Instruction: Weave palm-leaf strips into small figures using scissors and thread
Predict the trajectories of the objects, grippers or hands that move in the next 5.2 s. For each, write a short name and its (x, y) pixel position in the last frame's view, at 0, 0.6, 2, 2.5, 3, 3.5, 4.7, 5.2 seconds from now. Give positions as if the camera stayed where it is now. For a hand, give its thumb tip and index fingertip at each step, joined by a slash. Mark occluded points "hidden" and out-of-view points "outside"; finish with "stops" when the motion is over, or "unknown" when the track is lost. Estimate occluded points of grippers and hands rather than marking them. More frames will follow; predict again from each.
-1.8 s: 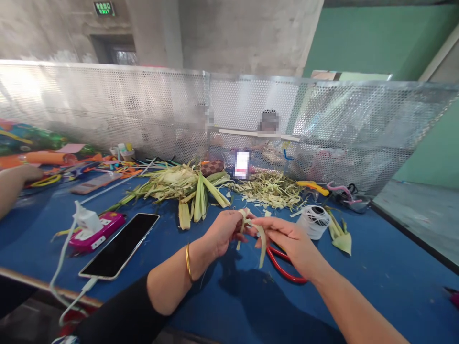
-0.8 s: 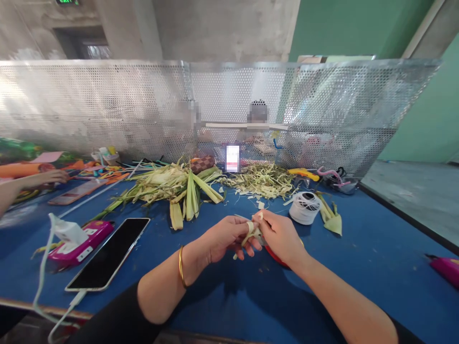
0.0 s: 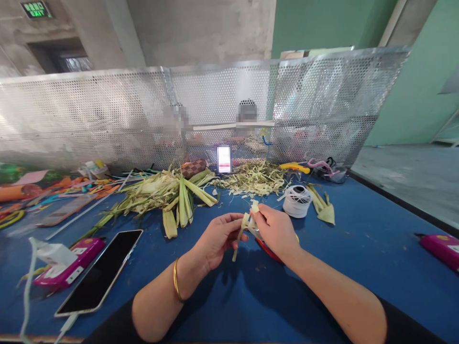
pale woven palm-leaf strips: (248, 221) (238, 217) (235, 216) (232, 215) (236, 214) (236, 217) (249, 229) (258, 244)
left hand: (247, 223)/(248, 219) (248, 219)/(245, 222) (242, 214)/(240, 214) (238, 213)/(239, 212) (241, 212)/(239, 211) (243, 216)/(243, 217) (254, 237)/(253, 242) (262, 257)/(262, 261)
right hand: (254, 211)/(258, 223) (248, 216)/(248, 217) (242, 223)/(245, 226) (258, 238)/(248, 228) (242, 226)/(243, 219) (259, 212)/(256, 218) (245, 226)/(255, 231) (252, 208)/(261, 219)

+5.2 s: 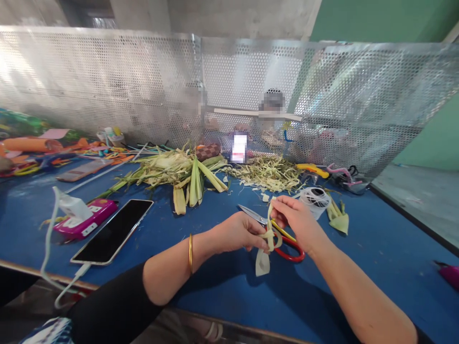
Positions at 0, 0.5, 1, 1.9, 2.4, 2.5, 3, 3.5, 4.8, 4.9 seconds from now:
pale woven palm-leaf strips: (269, 236) (269, 232) (259, 219) (252, 207) (250, 206) (250, 206) (248, 204) (252, 204) (267, 238) (268, 236)
left hand: (272, 250)/(272, 254) (282, 243)/(270, 253) (269, 223)/(265, 232) (260, 216)/(257, 214) (261, 209)/(259, 212) (260, 209)/(258, 212) (258, 205)/(256, 208) (254, 204)/(252, 211) (270, 237)/(274, 249) (271, 236)/(274, 249)
right hand: (268, 200)/(274, 213) (276, 192)/(278, 201) (263, 207)/(262, 209) (253, 225)/(248, 226) (252, 232)/(247, 235) (250, 234)/(247, 237) (252, 230)/(241, 222) (257, 215)/(260, 224) stops

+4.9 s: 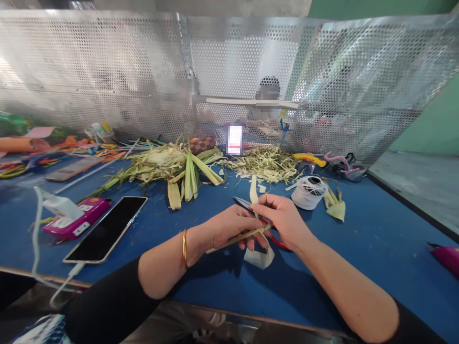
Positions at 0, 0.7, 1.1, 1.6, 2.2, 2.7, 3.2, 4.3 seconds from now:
pale woven palm-leaf strips: (263, 227) (249, 197) (248, 200) (249, 201) (250, 197) (249, 198) (251, 205) (249, 199)
left hand: (267, 227)/(270, 239) (257, 205)/(256, 204) (258, 205)/(253, 206) (262, 206)/(258, 209) (253, 195)/(254, 203) (251, 195)/(252, 203) (257, 203)/(254, 209) (255, 205)/(253, 205)
right hand: (249, 206)/(257, 213) (246, 222)/(234, 217) (246, 223)/(248, 232) (244, 229)/(249, 237) (254, 202)/(257, 214) (258, 204)/(267, 218) (259, 200)/(254, 203) (252, 218)/(247, 228)

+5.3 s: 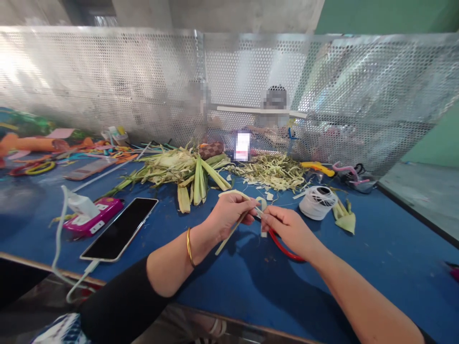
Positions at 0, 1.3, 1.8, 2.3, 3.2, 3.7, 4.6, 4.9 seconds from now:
pale woven palm-leaf strips: (260, 204) (248, 205) (253, 209) (261, 211) (265, 208) (263, 208) (262, 217) (264, 214)
left hand: (259, 202)/(256, 209) (248, 195)/(257, 200) (261, 198)/(264, 209) (267, 200)/(266, 216) (273, 212)/(263, 216) (268, 210)/(259, 216) (270, 220)/(267, 223) (273, 219)/(269, 221)
right hand: (258, 215)/(262, 230) (256, 223)/(254, 227) (248, 233)/(241, 236) (267, 205)/(268, 214) (267, 205)/(269, 213) (267, 203)/(271, 216) (272, 209)/(268, 211) (275, 204)/(280, 216)

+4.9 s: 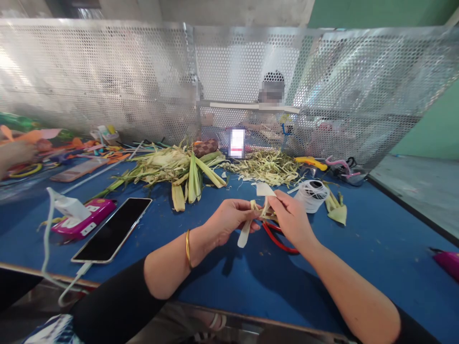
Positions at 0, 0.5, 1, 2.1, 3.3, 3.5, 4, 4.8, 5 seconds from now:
pale woven palm-leaf strips: (258, 209) (260, 210) (253, 202) (258, 210) (270, 234) (268, 233) (265, 226) (255, 209) (251, 203)
left hand: (267, 214)/(263, 216) (272, 218)/(259, 220) (258, 203)/(255, 209) (261, 214)/(258, 217) (273, 245)/(271, 246) (273, 250)/(264, 252) (274, 231)/(264, 239) (262, 210)/(255, 218) (261, 206)/(255, 214)
right hand: (269, 199)/(274, 211) (263, 202)/(270, 215) (280, 195)/(273, 200) (263, 214)/(276, 227) (264, 196)/(272, 211) (271, 190)/(271, 201) (267, 196)/(265, 195) (265, 206)/(263, 210) (272, 198)/(266, 197)

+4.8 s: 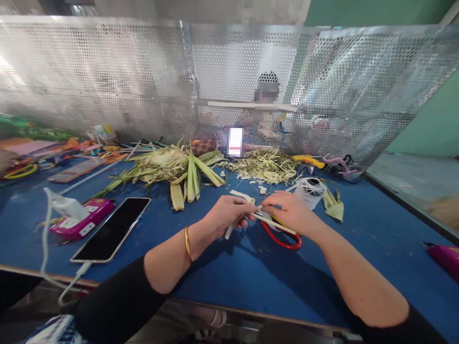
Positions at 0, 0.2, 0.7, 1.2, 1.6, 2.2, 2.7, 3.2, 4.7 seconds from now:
pale woven palm-leaf strips: (253, 206) (250, 201) (251, 200) (250, 199) (249, 199) (248, 196) (248, 198) (253, 202) (261, 216)
left hand: (260, 207)/(254, 215) (259, 204)/(253, 211) (261, 206)/(255, 211) (258, 200)/(252, 205) (257, 199)/(253, 205) (254, 193)/(250, 201) (252, 199)/(247, 203) (252, 197)/(251, 203) (275, 223)/(259, 234)
right hand: (264, 203)/(261, 208) (270, 195)/(264, 195) (247, 220)/(247, 225) (245, 232)/(247, 238) (241, 242)/(242, 246) (259, 203)/(261, 207) (263, 204)/(265, 215) (271, 197)/(265, 197) (256, 207)/(264, 212)

